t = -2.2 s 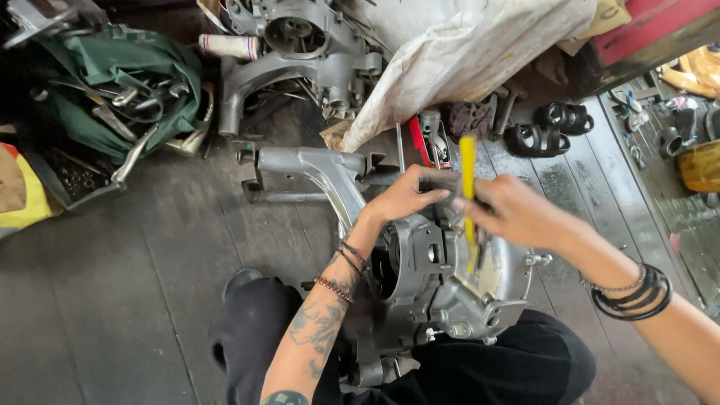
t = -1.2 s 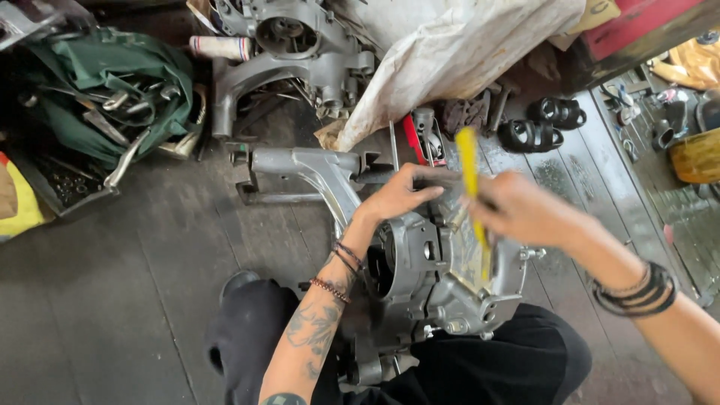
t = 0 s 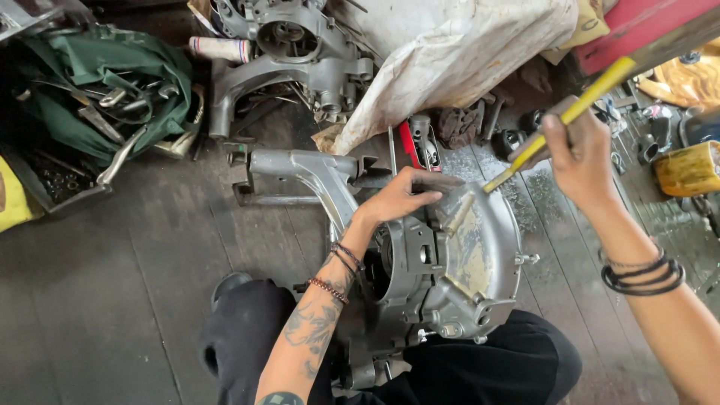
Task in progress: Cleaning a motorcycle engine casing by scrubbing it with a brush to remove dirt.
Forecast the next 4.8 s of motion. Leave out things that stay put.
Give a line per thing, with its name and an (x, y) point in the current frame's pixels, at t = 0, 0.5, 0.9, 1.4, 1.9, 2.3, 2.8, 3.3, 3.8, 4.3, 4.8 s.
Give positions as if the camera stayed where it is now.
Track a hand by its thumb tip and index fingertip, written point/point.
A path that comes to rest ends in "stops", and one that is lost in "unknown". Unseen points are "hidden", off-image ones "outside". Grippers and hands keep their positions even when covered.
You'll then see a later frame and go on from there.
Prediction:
yellow-handled wire brush: (557, 124) (494, 157) (479, 157) (473, 175) (454, 178) (472, 158) (475, 167) (475, 180) (483, 172) (493, 163) (493, 163)
left hand: (437, 199)/(458, 183) (441, 196)/(456, 181) (441, 200)/(456, 185) (444, 200)/(457, 184) (450, 232)/(456, 194) (452, 237)/(458, 186) (451, 235)/(458, 186) (446, 211)/(456, 184) (433, 202)/(457, 183) (432, 207)/(460, 184) (427, 207)/(460, 184)
right hand: (547, 116)/(548, 128) (489, 148)/(489, 158) (473, 146)/(481, 161) (471, 174)/(461, 167) (443, 182)/(457, 189) (464, 165)/(479, 169) (466, 178)/(485, 184) (467, 193)/(486, 194) (473, 183)/(485, 182) (477, 167)/(494, 180) (484, 164)/(484, 162)

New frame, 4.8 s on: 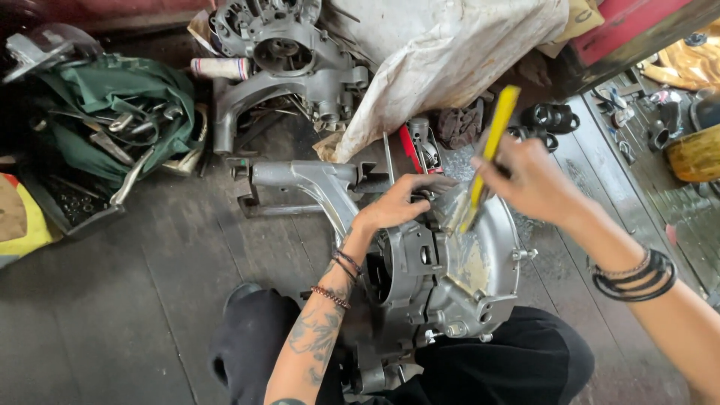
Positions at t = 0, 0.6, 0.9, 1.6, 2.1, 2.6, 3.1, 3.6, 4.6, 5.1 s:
yellow-handled wire brush: (486, 160) (492, 155) (517, 136) (590, 195) (583, 228) (485, 234) (446, 260) (409, 246) (407, 261) (407, 254)
left hand: (425, 207)/(456, 183) (425, 207)/(455, 184) (422, 209)/(457, 184) (464, 197)/(444, 194) (462, 203)/(441, 185) (459, 228)/(446, 182) (438, 236)/(440, 254) (406, 256)/(405, 225) (408, 251)/(410, 218) (408, 244)/(413, 214)
right hand: (477, 161)/(477, 159) (479, 156)/(490, 159) (505, 136)/(507, 146) (611, 184)/(610, 195) (602, 252)/(578, 218) (478, 250)/(506, 238) (441, 290)/(452, 241) (511, 219)/(519, 202) (454, 227)/(460, 197) (458, 227)/(466, 196)

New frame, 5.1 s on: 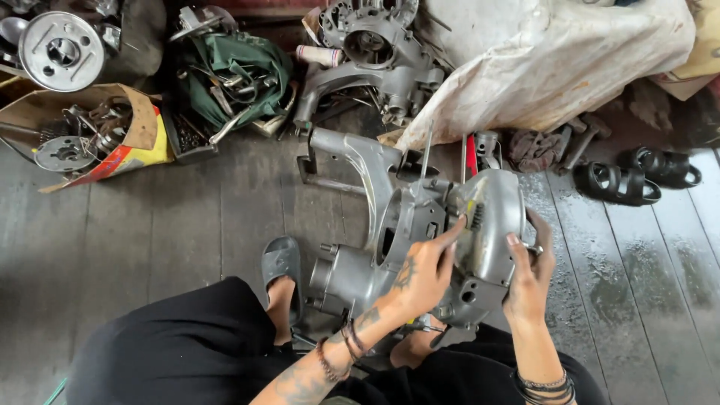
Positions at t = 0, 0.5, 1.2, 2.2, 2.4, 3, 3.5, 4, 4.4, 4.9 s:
yellow-handled wire brush: (448, 250) (445, 235) (430, 242) (422, 298) (435, 263) (435, 283) (433, 270) (416, 295) (422, 266) (430, 271)
left hand: (451, 240)/(463, 215) (454, 223)/(464, 194) (441, 222)/(448, 199) (425, 301)/(440, 270) (436, 267)/(453, 235) (442, 277)/(468, 255) (434, 267)/(461, 242) (416, 298)/(440, 270) (424, 265)/(447, 244) (429, 273)/(455, 246)
right hand: (504, 235)/(521, 209) (492, 234)/(510, 209) (521, 240)/(499, 223) (510, 249)/(482, 232) (507, 249)/(477, 233) (511, 246)/(488, 236) (514, 237)/(499, 224) (507, 250)/(481, 234) (518, 238)/(510, 222) (512, 238)/(504, 220)

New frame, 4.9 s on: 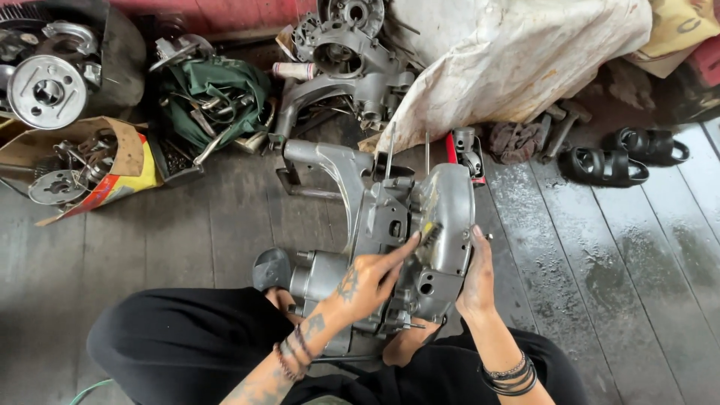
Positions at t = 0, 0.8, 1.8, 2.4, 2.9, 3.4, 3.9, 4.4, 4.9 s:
yellow-handled wire brush: (397, 261) (400, 261) (397, 260) (408, 271) (411, 244) (419, 250) (409, 234) (404, 244) (408, 254)
left hand: (397, 262)/(419, 235) (398, 256)/(423, 230) (396, 263)/(414, 230) (407, 275)/(420, 240) (410, 248)/(421, 217) (417, 249)/(433, 218) (415, 224)/(423, 208) (427, 215)/(422, 212) (427, 226)/(426, 221)
right hand: (473, 223)/(473, 208) (474, 231)/(468, 215) (482, 235)/(460, 224) (493, 230)/(476, 213) (500, 229)/(477, 219) (500, 233)/(481, 223) (491, 220)/(469, 217) (480, 218)/(483, 213) (494, 234)/(472, 221)

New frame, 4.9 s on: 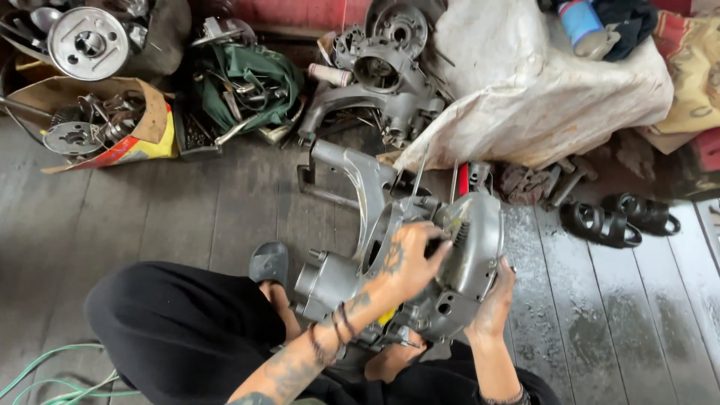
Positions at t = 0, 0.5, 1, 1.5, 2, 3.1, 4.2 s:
yellow-handled wire brush: (423, 271) (421, 276) (420, 277) (417, 285) (427, 261) (395, 306) (588, 205)
left hand: (446, 247)/(445, 242) (444, 254)/(445, 246) (443, 256)/(444, 250) (444, 261)/(446, 252) (450, 240)/(450, 231) (427, 294)/(430, 284) (586, 236)/(588, 169)
right hand: (507, 265)/(485, 249) (509, 263)/(490, 249) (509, 261)/(489, 246) (509, 263)/(492, 248) (507, 266)/(487, 248) (500, 275)/(480, 258) (580, 217)/(584, 197)

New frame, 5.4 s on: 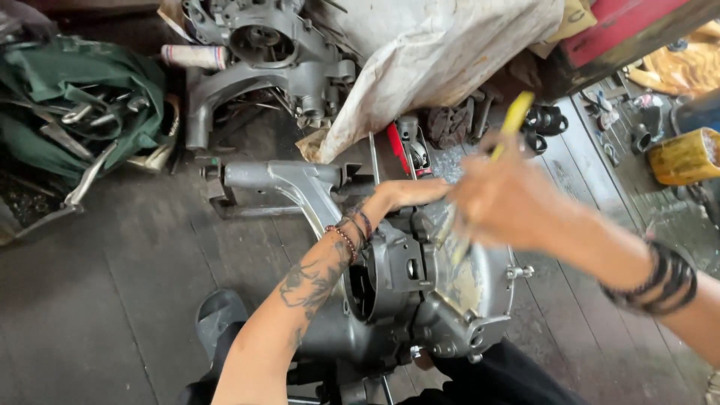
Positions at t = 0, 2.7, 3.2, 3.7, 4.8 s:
yellow-handled wire brush: (489, 178) (487, 146) (478, 163) (488, 154) (496, 219)
left hand: (455, 185)/(454, 193) (451, 188)/(445, 190) (440, 177)/(455, 171) (459, 188)/(463, 194) (464, 181)/(466, 182)
right hand: (458, 202)/(475, 200) (454, 187)/(468, 169) (452, 204)/(464, 191) (456, 205)/(466, 186) (473, 235)/(491, 222)

